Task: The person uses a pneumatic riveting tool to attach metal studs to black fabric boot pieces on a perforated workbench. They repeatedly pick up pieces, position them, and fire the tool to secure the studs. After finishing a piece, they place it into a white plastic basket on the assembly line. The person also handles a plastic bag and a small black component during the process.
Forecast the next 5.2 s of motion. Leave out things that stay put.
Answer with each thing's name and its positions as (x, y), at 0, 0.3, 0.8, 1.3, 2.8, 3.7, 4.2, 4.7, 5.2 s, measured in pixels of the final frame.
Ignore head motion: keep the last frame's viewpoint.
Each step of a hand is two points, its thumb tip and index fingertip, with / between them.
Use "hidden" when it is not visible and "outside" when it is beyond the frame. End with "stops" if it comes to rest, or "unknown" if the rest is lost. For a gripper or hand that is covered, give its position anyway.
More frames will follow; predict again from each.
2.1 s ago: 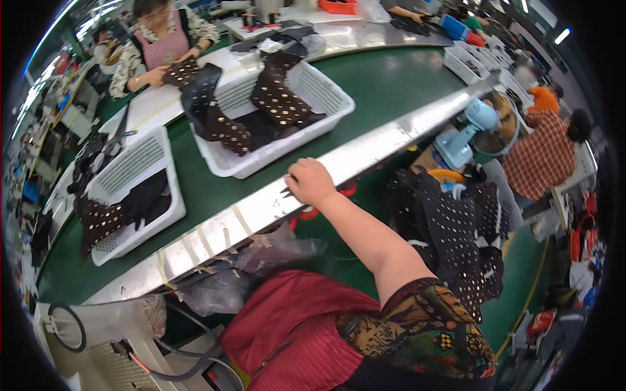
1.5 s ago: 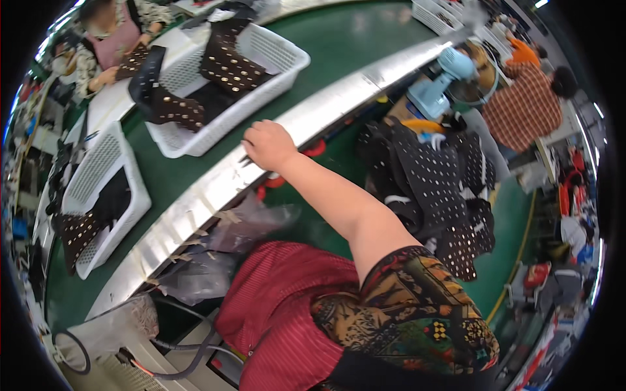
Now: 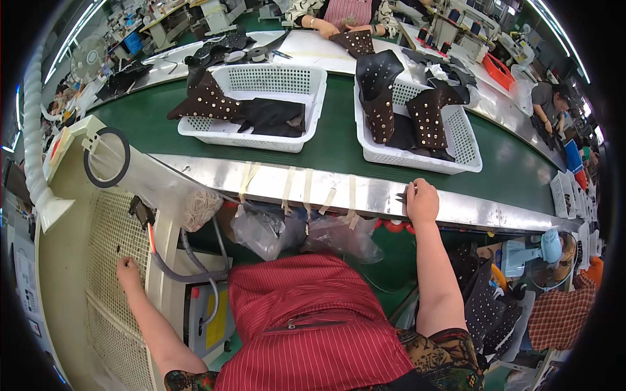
long thin black tape strip: (191, 180) (191, 180) (191, 180) (191, 180) (191, 180) (191, 180) (203, 182) (273, 220) (273, 247)
left hand: (129, 260)/(129, 258) (131, 259)/(130, 258) (132, 258)/(131, 257) (133, 260)/(131, 258) (138, 258)/(134, 254) (164, 174)/(156, 167) (169, 157)/(176, 152) (285, 228)/(283, 232) (331, 277)/(329, 273)

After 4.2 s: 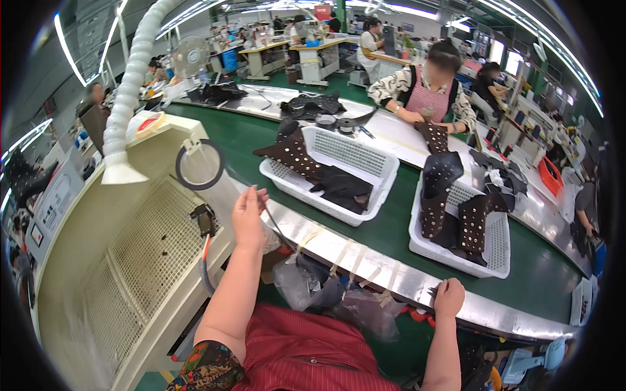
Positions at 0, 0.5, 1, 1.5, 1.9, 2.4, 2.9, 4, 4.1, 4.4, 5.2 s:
orange-handled thread snips: (435, 292) (432, 293) (432, 292) (428, 291) (425, 289) (429, 290) (431, 289) (431, 288) (431, 288) (431, 288) (465, 307)
long thin black tape strip: (274, 223) (317, 277) (305, 299) (323, 295) (328, 294) (330, 292) (303, 282) (315, 275) (315, 275) (309, 275) (299, 298)
left hand: (252, 191)/(259, 189) (325, 287)/(322, 289) (347, 341)/(345, 337) (355, 325)/(355, 323) (363, 322)/(365, 322) (369, 318)/(369, 320) (312, 288)/(315, 288) (316, 288)/(320, 287) (316, 288)/(319, 287) (317, 287)/(319, 284) (303, 306)/(309, 306)
right hand: (446, 282)/(447, 287) (443, 283)/(445, 288) (442, 282)/(444, 286) (438, 281)/(441, 285) (436, 279)/(439, 284) (440, 280)/(443, 284) (445, 278)/(447, 282) (445, 279)/(446, 282) (445, 279)/(446, 283) (445, 278)/(446, 282) (366, 312)/(374, 293)

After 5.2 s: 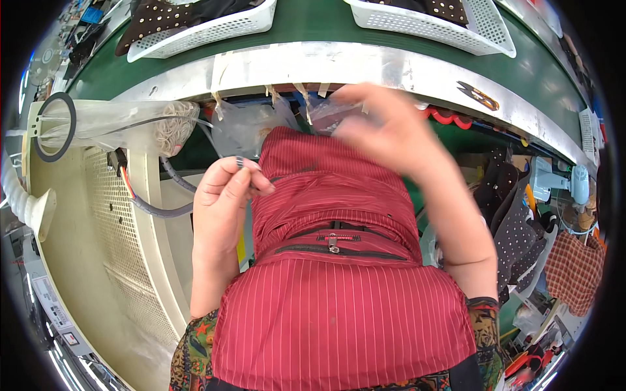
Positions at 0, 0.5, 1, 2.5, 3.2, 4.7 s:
long thin black tape strip: (238, 161) (205, 208) (291, 204) (318, 155) (325, 143) (333, 135)
left hand: (241, 172)/(250, 167) (97, 215)/(99, 205) (80, 225)/(79, 219) (238, 168)/(237, 178) (274, 167)/(275, 139) (303, 113)/(310, 113)
right hand: (344, 133)/(343, 98) (407, 190)/(408, 182) (519, 175)/(518, 173) (405, 156)/(402, 149) (435, 138)/(415, 134) (357, 159)/(363, 158)

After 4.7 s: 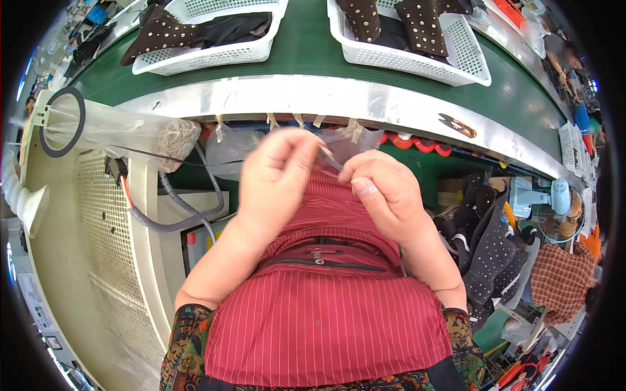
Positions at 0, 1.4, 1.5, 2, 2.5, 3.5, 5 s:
orange-handled thread snips: (458, 125) (458, 125) (458, 125) (458, 125) (450, 117) (492, 136) (492, 136)
long thin black tape strip: (331, 161) (234, 214) (223, 220) (303, 205) (302, 213) (343, 205) (305, 195)
brown studded boot piece: (456, 322) (456, 322) (456, 322) (456, 322) (456, 322) (456, 322) (442, 315)
right hand: (350, 182)/(354, 181) (430, 196)/(427, 176) (440, 193)/(441, 170) (486, 192)/(495, 184) (452, 124)/(456, 120) (469, 216)/(473, 207) (450, 325)/(454, 331)

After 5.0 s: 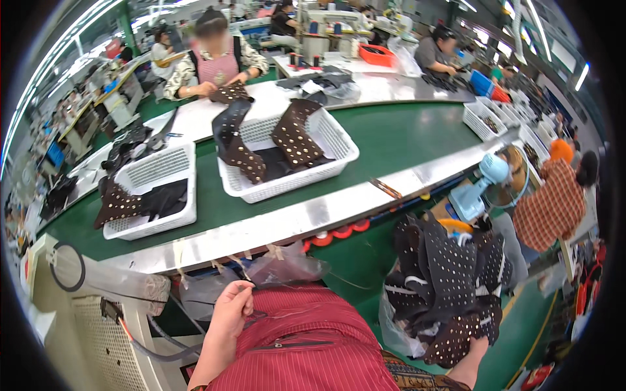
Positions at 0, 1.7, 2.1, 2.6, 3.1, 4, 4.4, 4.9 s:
long thin black tape strip: (252, 308) (243, 298) (215, 293) (157, 308) (171, 297) hidden hidden hidden
black studded boot piece: hidden (530, 266) (230, 282) (233, 310) (225, 259) (228, 269) (168, 288) (245, 301)
brown studded boot piece: (455, 339) (548, 251) (267, 248) (267, 264) (260, 272) (213, 302) (501, 262) (497, 306)
left hand: (248, 289)/(250, 287) (246, 290)/(252, 288) (237, 295)/(224, 273) (235, 282)/(233, 270) (231, 270)/(248, 273) (166, 264)/(182, 257) (138, 275)/(144, 262) (201, 288)/(218, 286)
right hand: (471, 339)/(480, 340) (584, 259)/(579, 244) (308, 253)/(311, 237) (241, 302)/(244, 286) (265, 277)/(258, 253) (302, 315)/(300, 308) (567, 252)/(567, 248) (523, 290)/(528, 282)

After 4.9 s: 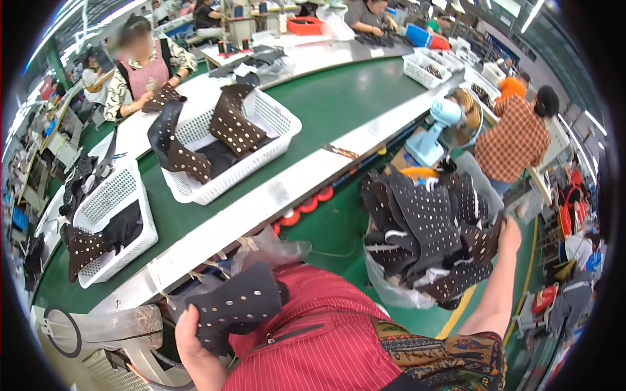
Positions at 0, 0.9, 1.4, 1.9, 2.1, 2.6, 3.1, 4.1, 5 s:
long thin black tape strip: hidden (155, 327) (137, 337) (147, 334) (226, 262) (225, 293) (229, 289) (191, 287) (202, 271)
black studded boot piece: (233, 305) (227, 269) (242, 227) (233, 230) (226, 232) (226, 232) (226, 232) (226, 232) (230, 237)
left hand: (187, 306)/(202, 298) (157, 342)/(166, 332) outside (229, 285)/(239, 285) (213, 269)/(226, 261) (188, 279)/(198, 261) (198, 280)/(195, 264) (211, 277)/(201, 276) (206, 278)/(205, 276)
right hand: (505, 221)/(508, 213) (229, 234)/(226, 231) (266, 178)/(265, 179) (266, 180)/(268, 160) (249, 244)/(241, 237) (231, 298)/(220, 276) (240, 293)/(225, 269) (250, 240)/(248, 243) (251, 203)/(251, 202)

